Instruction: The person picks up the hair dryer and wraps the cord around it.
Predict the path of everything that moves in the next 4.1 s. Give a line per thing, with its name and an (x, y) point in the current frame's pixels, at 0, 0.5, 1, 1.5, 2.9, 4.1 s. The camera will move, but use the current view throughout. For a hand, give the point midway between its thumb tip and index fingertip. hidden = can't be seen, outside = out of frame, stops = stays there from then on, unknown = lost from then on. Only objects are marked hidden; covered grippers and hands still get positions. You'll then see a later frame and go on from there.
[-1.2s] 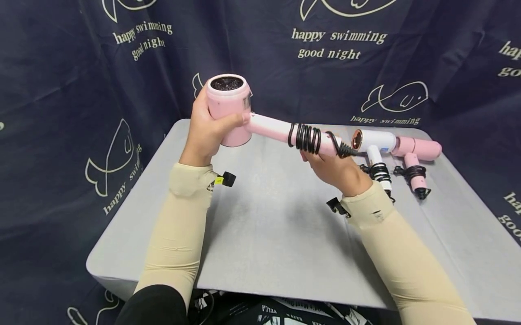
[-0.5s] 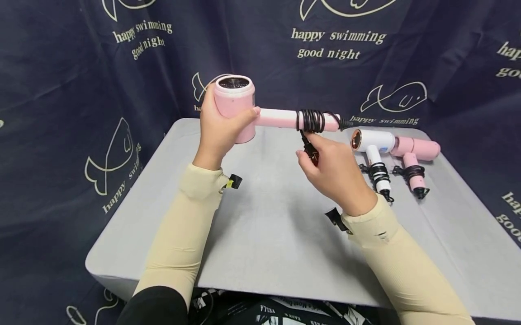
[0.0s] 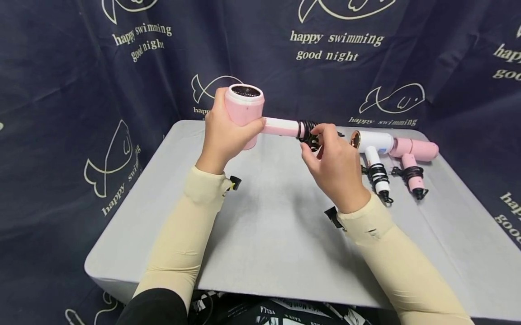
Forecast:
pink hair dryer with black cord: (269, 125) (266, 137) (270, 147) (282, 138) (336, 149) (339, 147)
left hand: (254, 105) (256, 113) (263, 120) (256, 113) (267, 133) unknown
right hand: (313, 138) (297, 148) (294, 163) (307, 153) (343, 170) unknown

